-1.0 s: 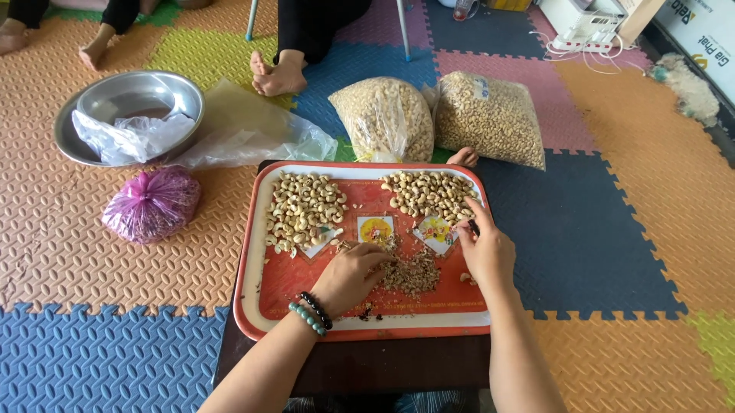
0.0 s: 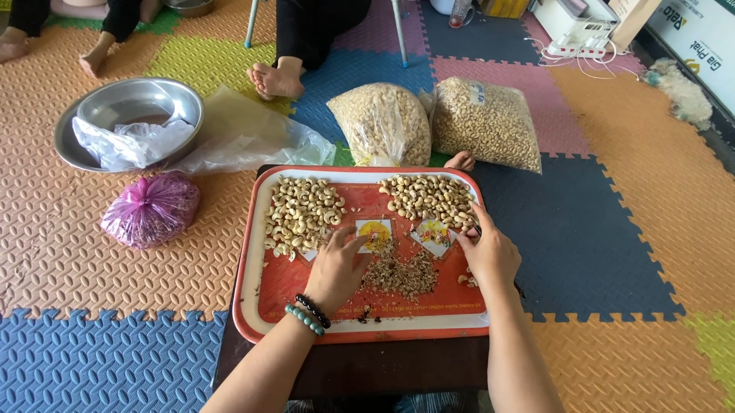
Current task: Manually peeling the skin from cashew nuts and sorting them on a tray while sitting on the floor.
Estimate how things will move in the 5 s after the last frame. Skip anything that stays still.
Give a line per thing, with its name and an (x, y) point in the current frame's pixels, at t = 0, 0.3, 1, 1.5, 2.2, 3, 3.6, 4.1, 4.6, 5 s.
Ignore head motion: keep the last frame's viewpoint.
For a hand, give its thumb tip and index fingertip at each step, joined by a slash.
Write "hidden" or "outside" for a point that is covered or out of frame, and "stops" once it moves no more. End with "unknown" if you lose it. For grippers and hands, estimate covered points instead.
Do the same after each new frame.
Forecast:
small dark-handled peeling knife: (478, 232) (481, 234) (410, 254) (413, 257) (401, 260) (402, 266) stops
left hand: (367, 251)/(368, 237) (372, 252)/(378, 240) (382, 254)/(387, 240) (369, 242)/(373, 236) (379, 253)/(377, 242) (379, 259)/(378, 252) (382, 260)/(380, 254) (377, 254)/(376, 246) (378, 258)/(377, 248) (369, 248)/(373, 242)
right hand: (461, 238)/(474, 207) (469, 241)/(481, 207) (391, 256)/(401, 219) (400, 249)/(392, 227) (386, 259)/(380, 237) (387, 262)/(381, 245) (391, 261)/(381, 248) (391, 260)/(384, 244) (390, 260)/(381, 241) (387, 264)/(379, 250)

